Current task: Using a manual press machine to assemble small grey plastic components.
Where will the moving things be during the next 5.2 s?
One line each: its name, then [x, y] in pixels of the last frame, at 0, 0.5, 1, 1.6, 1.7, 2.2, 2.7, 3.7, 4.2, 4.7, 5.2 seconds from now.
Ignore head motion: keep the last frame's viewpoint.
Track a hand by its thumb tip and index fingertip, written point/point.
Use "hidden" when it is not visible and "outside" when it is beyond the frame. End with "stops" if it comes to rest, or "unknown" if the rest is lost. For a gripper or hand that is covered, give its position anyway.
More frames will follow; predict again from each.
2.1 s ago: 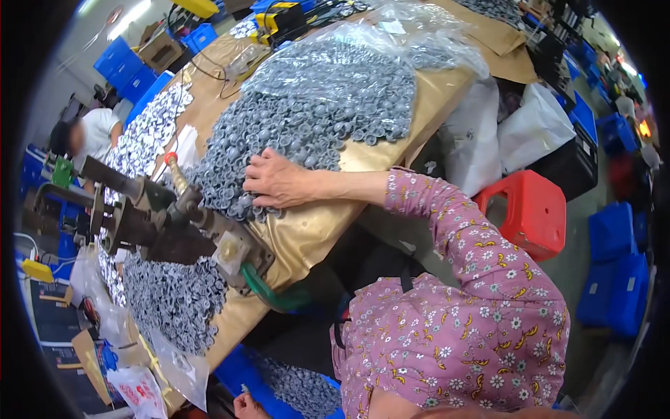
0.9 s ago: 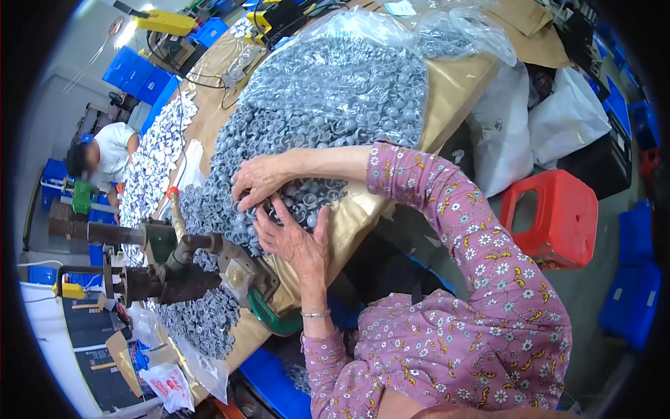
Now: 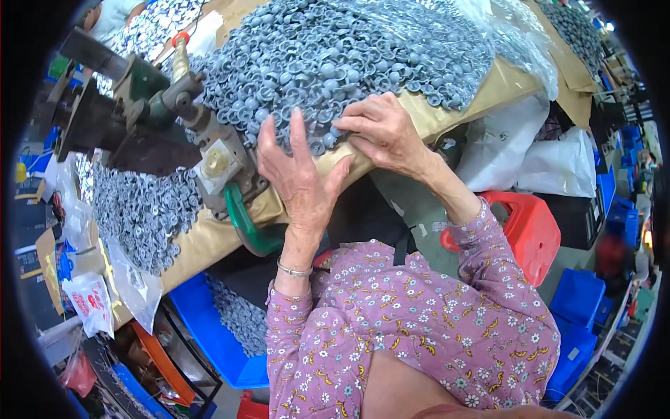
left hand: [350, 159]/[301, 114] [325, 197]/[312, 178] [283, 232]/[273, 228] [191, 219]/[185, 223] [195, 221]/[189, 221] [196, 221]/[187, 224] [196, 221]/[186, 230] [199, 206]/[196, 206] [212, 160]/[210, 159] [213, 162]/[211, 163] [214, 167]/[210, 162]
right hand: [349, 134]/[343, 124] [355, 107]/[354, 100] [339, 138]/[338, 134] [290, 180]/[285, 174] [276, 165]/[273, 159] [226, 144]/[222, 139] [212, 141]/[213, 137] [231, 169]/[227, 158] [232, 165]/[224, 153] [234, 163]/[225, 152] [232, 133]/[228, 129]

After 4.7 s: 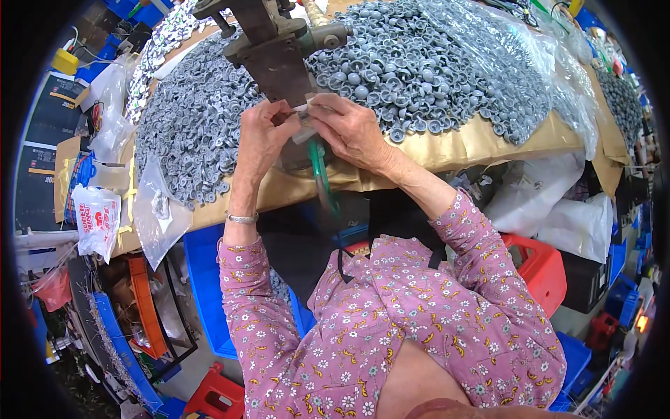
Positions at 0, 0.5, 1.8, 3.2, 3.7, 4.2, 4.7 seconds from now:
left hand: [294, 118]/[290, 119] [294, 123]/[289, 118] [226, 191]/[221, 198] [236, 158]/[224, 156] [228, 164]/[218, 159] [243, 169]/[235, 162] [232, 184]/[219, 184]
right hand: [315, 125]/[311, 112] [326, 97]/[322, 93] [367, 114]/[369, 100] [345, 128]/[354, 121] [354, 138]/[357, 130] [372, 144]/[370, 136] [370, 126]/[367, 114]

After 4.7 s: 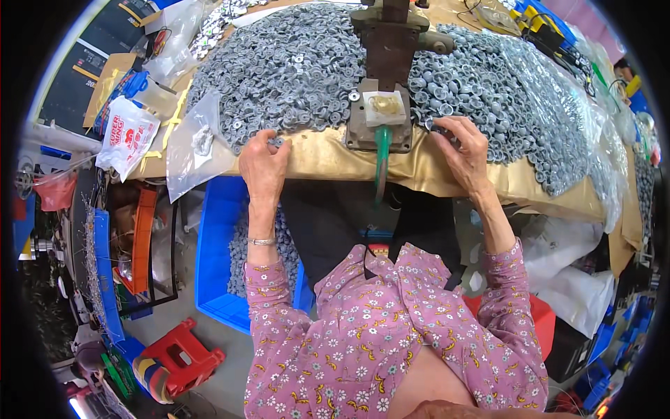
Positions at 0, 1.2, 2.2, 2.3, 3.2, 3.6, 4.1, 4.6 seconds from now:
grey plastic cap: [430, 125] [381, 100] [387, 99] [379, 99] hidden hidden hidden hidden
grey plastic disc: [276, 142] [308, 135] [384, 97] [377, 97] hidden hidden hidden hidden
grey plastic cap: hidden hidden hidden hidden hidden [434, 89] [379, 101] [380, 101]
grey plastic disc: hidden hidden hidden hidden hidden [273, 137] [296, 141] [358, 104]
left hand: [285, 142]/[272, 138] [305, 142]/[302, 140] [382, 98]/[376, 97] [376, 100]/[371, 99] [265, 180]/[255, 176] [286, 136]/[271, 135] [295, 149]/[289, 143] [352, 111]/[347, 107]
right hand: [436, 133]/[438, 121] [394, 103]/[393, 94] outside outside [448, 95]/[447, 89] [437, 90]/[436, 85] [383, 101]/[392, 93] [390, 110]/[390, 100]

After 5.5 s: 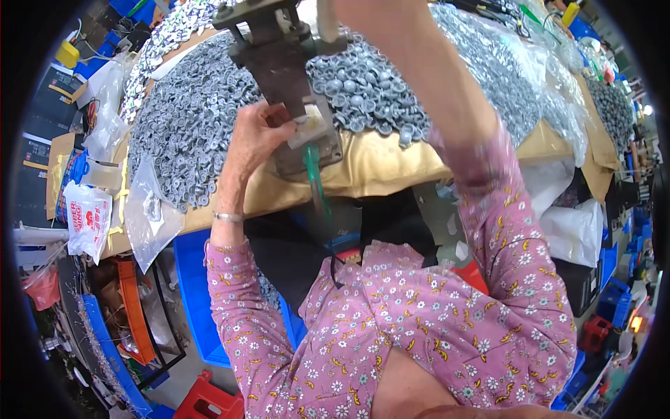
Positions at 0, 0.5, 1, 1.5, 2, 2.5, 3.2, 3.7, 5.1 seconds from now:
press lever with red tip: [328, 21] [367, 31] hidden hidden hidden hidden [325, 17] [334, 8] hidden
grey plastic cap: hidden hidden [367, 121] [342, 99] [307, 116] [306, 115] [305, 115] [309, 112] hidden
grey plastic disc: hidden hidden hidden [219, 182] [253, 167] [264, 151] [302, 111] [306, 109] hidden
left hand: [295, 123]/[288, 121] [261, 152]/[256, 150] [227, 188]/[215, 184] [221, 186]/[213, 189] [259, 171]/[253, 169] [264, 156]/[261, 153] [294, 122]/[291, 117] [297, 115]/[293, 115] [212, 191]/[203, 196]

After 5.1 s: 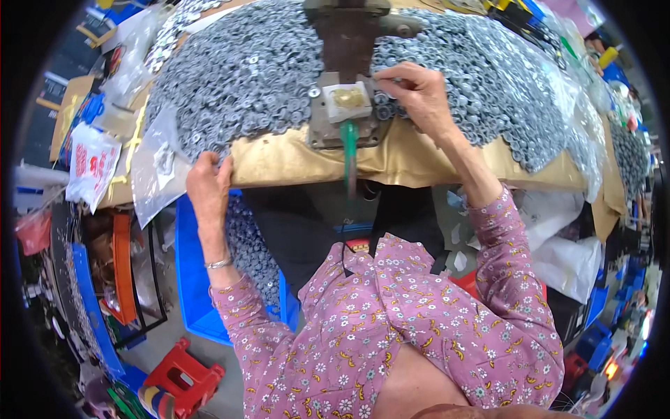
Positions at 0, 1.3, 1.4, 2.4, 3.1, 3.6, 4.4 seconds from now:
press lever with red tip: hidden [379, 4] [379, 4] outside [396, 3] [396, 3] hidden
grey plastic cap: [372, 82] [345, 96] [344, 94] hidden hidden hidden hidden
grey plastic disc: [221, 157] [337, 94] [336, 92] hidden hidden hidden hidden
left hand: [229, 158]/[219, 162] [332, 102]/[326, 95] [331, 104]/[326, 97] [317, 96]/[315, 93] [283, 119]/[275, 107] [247, 153]/[237, 139] [275, 130]/[257, 127]
right hand: [382, 86]/[378, 79] [353, 109]/[351, 97] [352, 108]/[350, 96] unknown

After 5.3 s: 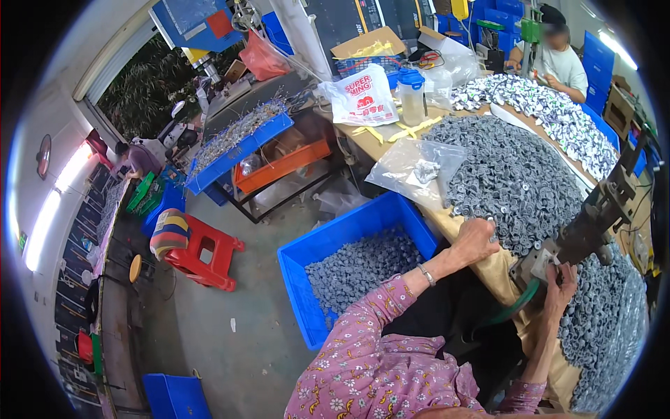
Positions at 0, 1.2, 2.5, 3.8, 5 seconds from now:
grey plastic disc: [493, 237] [491, 251] [494, 244] [540, 257] hidden
left hand: [494, 243]/[484, 236] [490, 250]/[485, 243] [490, 246]/[490, 242] [536, 260]/[534, 254] [501, 254]/[493, 255]

